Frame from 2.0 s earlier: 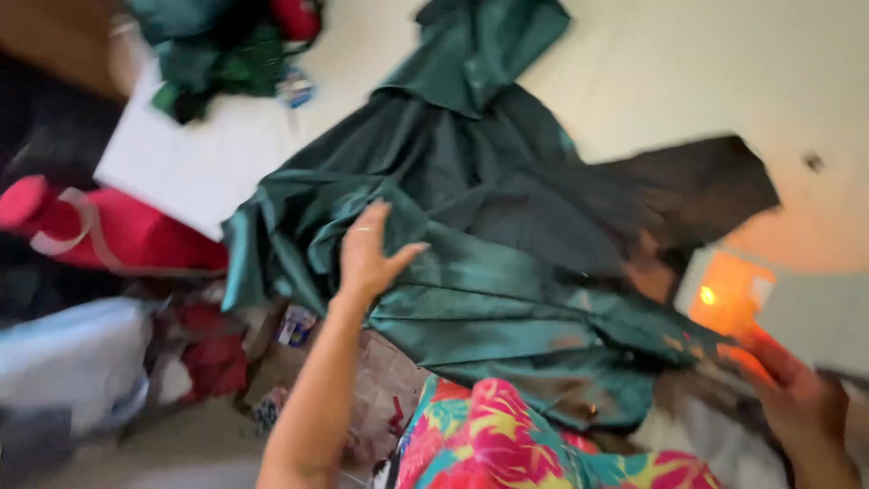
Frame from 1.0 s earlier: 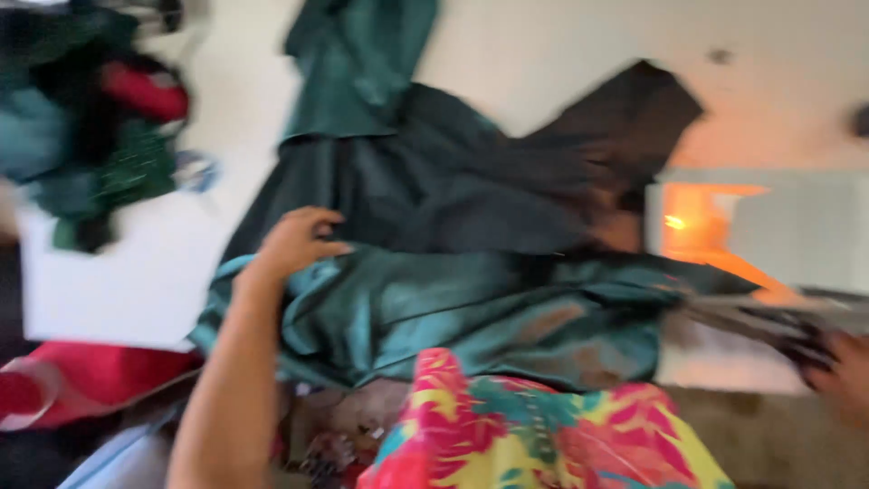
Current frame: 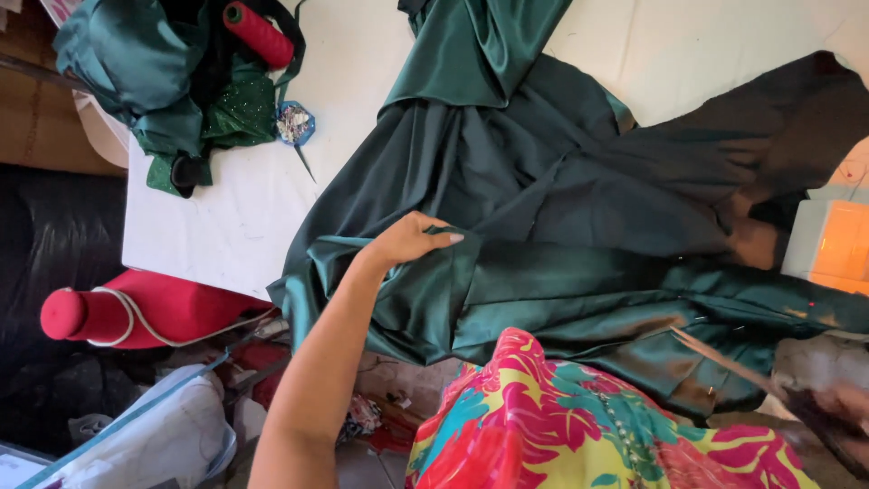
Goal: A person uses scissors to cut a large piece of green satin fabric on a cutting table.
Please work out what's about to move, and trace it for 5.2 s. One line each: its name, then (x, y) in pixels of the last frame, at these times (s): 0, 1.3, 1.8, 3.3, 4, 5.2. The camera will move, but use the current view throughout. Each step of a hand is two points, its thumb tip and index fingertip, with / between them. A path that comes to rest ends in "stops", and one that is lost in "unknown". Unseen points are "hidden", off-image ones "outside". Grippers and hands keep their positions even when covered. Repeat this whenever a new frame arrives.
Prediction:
large green satin fabric: (523, 217) (518, 200) stops
scissors with black and red handles: hidden (564, 253) (561, 253) (552, 254) (545, 257) (533, 258)
left hand: (458, 241)/(459, 239) (485, 261)/(492, 254) (488, 261)/(493, 253) (481, 263)/(471, 217) stops

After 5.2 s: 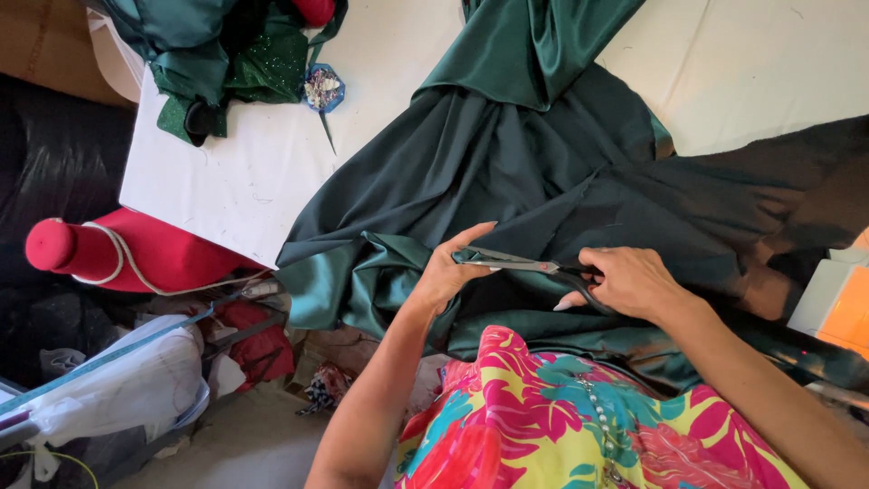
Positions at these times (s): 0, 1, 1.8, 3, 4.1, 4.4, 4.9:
scissors with black and red handles: (549, 268) (565, 242) (723, 263) (789, 305) (805, 39) (806, 54) (806, 54)
left hand: (497, 269)/(492, 221) (494, 268)/(493, 234) (436, 225)/(430, 229) (416, 214)/(416, 195) (354, 235)/(357, 231) (336, 215)/(335, 212) (289, 105)/(281, 83)
right hand: (565, 303)/(593, 279) (566, 283)/(591, 270) (680, 326)/(687, 313) (727, 352)/(742, 343) (776, 97)/(795, 109) (750, 146)/(758, 154) (637, 328)/(654, 293)

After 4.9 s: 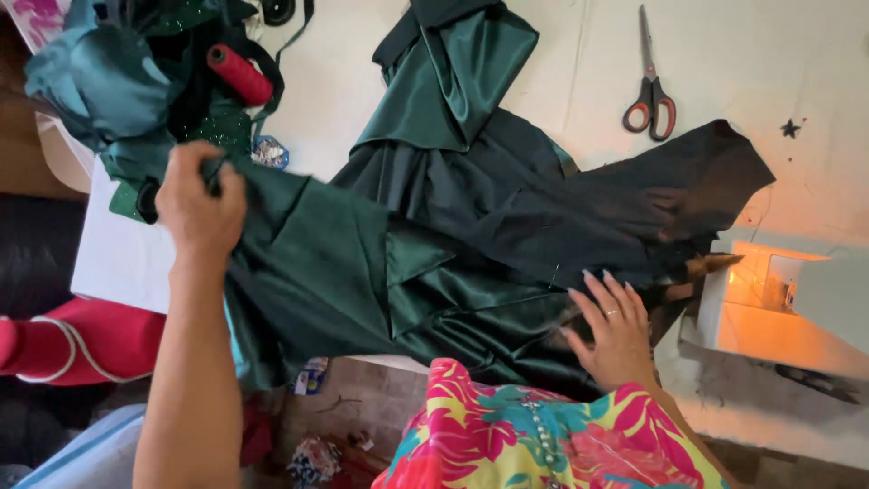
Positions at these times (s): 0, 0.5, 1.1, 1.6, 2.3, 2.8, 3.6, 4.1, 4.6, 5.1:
large green satin fabric: (455, 228) (467, 226) (468, 234) (470, 242) (470, 240) (468, 239) (465, 243) stops
left hand: (227, 171)/(218, 154) (379, 318)/(380, 302) (400, 304)/(372, 317) (358, 325)/(339, 337) (414, 300)/(384, 267) (393, 288)/(341, 258) (397, 326)/(403, 313) (403, 305)/(367, 268) (404, 295)/(360, 261) (416, 282)/(406, 257)
right hand: (567, 324)/(573, 290) (653, 292)/(683, 291) (687, 287)/(689, 295) (652, 313)/(647, 333) (648, 325)/(650, 331) (647, 325)/(649, 335) (518, 346)/(517, 326) (519, 347)/(516, 328) (520, 348)/(518, 332) (515, 351)/(512, 327)

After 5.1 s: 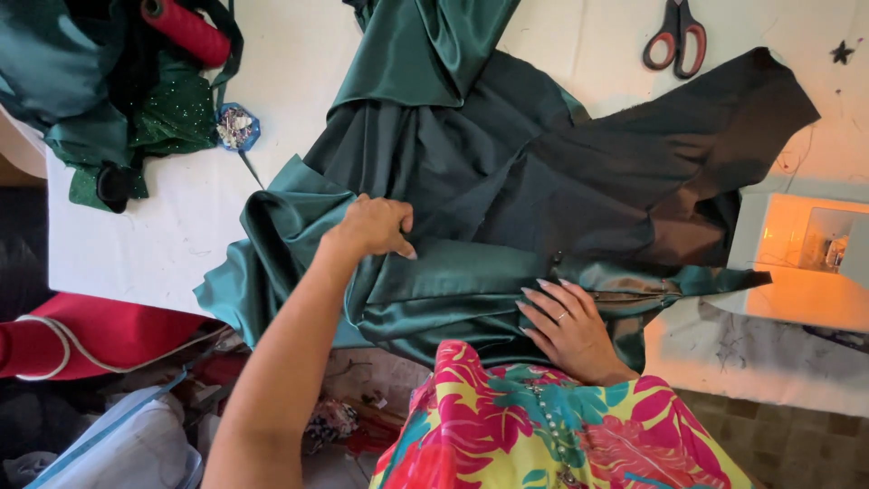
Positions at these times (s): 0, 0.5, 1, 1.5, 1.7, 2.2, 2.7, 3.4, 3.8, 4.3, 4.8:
left hand: (414, 259)/(401, 232) (385, 266)/(383, 234) (385, 265)/(380, 231) (385, 265)/(380, 236) (385, 265)/(379, 235) (383, 265)/(378, 237) (383, 265)/(378, 229) (371, 278)/(370, 261) (369, 281)/(368, 257) (369, 280)/(370, 267) (370, 280)/(370, 270)
right hand: (524, 329)/(520, 304) (527, 328)/(523, 303) (529, 328)/(523, 298) (526, 328)/(524, 297) (526, 328)/(525, 296) (563, 315)/(563, 292) (649, 276)/(666, 247) (683, 256)/(675, 239) (722, 239)/(686, 208) (760, 222)/(715, 190) (744, 200)/(731, 177)

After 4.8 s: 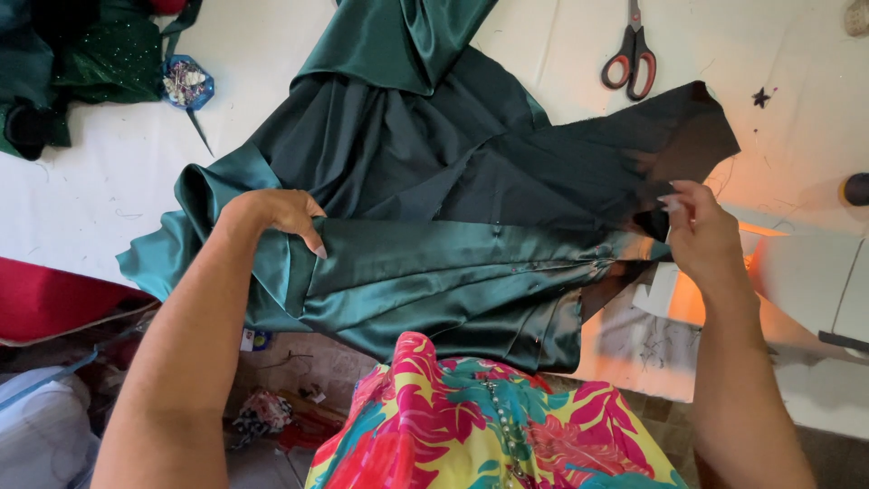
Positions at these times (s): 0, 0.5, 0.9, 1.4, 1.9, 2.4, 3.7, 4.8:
scissors with black and red handles: (633, 37) (633, 37) (633, 37) (632, 17) (625, 30) (660, 65) (625, 292) (608, 257)
left hand: (323, 257)/(323, 247) (323, 255)/(325, 245) (325, 255)/(327, 219) (322, 258)/(323, 224) (323, 240)/(325, 226) (324, 249)/(323, 230) (345, 206)/(349, 194) (478, 288)/(474, 267)
right hand: (678, 210)/(669, 190) (655, 207)/(649, 195) (661, 111)/(666, 96) (613, 78)/(649, 85) (618, 71)/(604, 85) (630, 144)/(640, 149) (611, 313)/(624, 295) (578, 292)/(585, 284)

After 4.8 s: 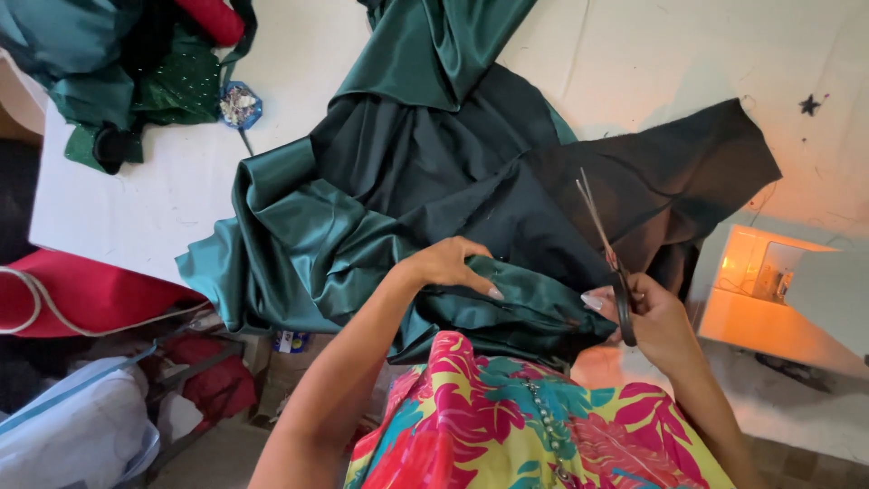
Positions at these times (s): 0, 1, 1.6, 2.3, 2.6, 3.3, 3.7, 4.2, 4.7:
scissors with black and red handles: (612, 261) (626, 296) (618, 342) (606, 344) (602, 339) (611, 345) (612, 346) (618, 350) (634, 365)
left hand: (495, 294)/(494, 273) (515, 306)/(506, 297) (501, 294)/(494, 291) (498, 292)/(496, 287) (500, 292)/(497, 287) (509, 292)/(506, 286) (511, 289)/(508, 284) (509, 305)/(508, 292) (505, 310)/(471, 287)
right hand: (599, 302)/(608, 294) (625, 344)/(635, 330) (626, 401)/(642, 381) (626, 382)/(633, 366) (623, 379)/(629, 363) (630, 385)/(643, 371) (628, 387)/(640, 371) (626, 396)/(648, 357) (661, 417)/(664, 376)

